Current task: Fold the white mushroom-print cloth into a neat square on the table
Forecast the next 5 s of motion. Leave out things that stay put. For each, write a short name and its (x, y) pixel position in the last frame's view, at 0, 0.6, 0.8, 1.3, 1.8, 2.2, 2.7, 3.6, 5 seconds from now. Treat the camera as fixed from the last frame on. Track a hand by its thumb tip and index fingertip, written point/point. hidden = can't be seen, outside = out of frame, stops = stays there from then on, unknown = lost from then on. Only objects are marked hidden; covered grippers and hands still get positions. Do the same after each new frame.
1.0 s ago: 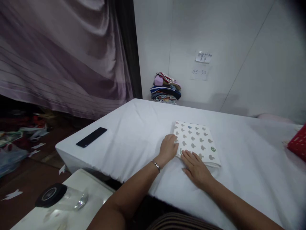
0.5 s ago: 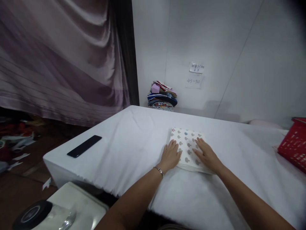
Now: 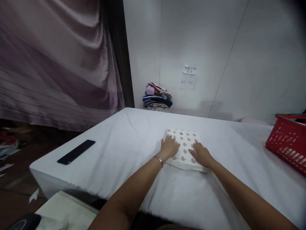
folded white mushroom-print cloth: (185, 148) (185, 148) (184, 148) (188, 149) (191, 146) (191, 145) (191, 146) (193, 146) (189, 148)
left hand: (179, 145)/(176, 141) (174, 141)/(170, 136) (170, 138)/(166, 135) (179, 148)/(172, 142) (167, 140)/(164, 135) (168, 137)/(169, 132) (167, 136)/(169, 134) (178, 137)/(176, 132) (175, 138)/(169, 135)
right hand: (190, 149)/(192, 144) (195, 144)/(197, 140) (196, 144)/(198, 138) (198, 137)/(197, 131) (177, 153)/(174, 144) (176, 162)/(174, 147) (176, 165)/(175, 150) (177, 169)/(176, 154) (205, 145)/(209, 142)

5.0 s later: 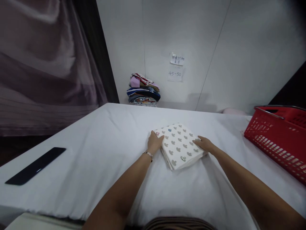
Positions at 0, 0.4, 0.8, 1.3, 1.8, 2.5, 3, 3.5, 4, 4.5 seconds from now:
folded white mushroom-print cloth: (178, 144) (178, 146) (179, 147) (179, 148) (180, 150) (173, 146) (171, 146) (172, 146) (172, 147) (163, 149)
left hand: (163, 136)/(156, 133) (161, 137)/(152, 130) (164, 142)/(156, 137) (164, 140)/(153, 138) (164, 144)/(163, 144) (155, 140)/(150, 136) (157, 144)/(150, 137) (156, 143)/(148, 137) (155, 143)/(149, 138) (147, 140)/(143, 137)
right hand: (193, 141)/(197, 137) (193, 148)/(195, 148) (191, 140)/(192, 142) (193, 139)/(188, 141) (192, 140)/(196, 137) (193, 149)/(196, 145) (195, 160)/(200, 167) (190, 147)/(191, 147) (186, 145)/(192, 140) (182, 152)/(188, 145)

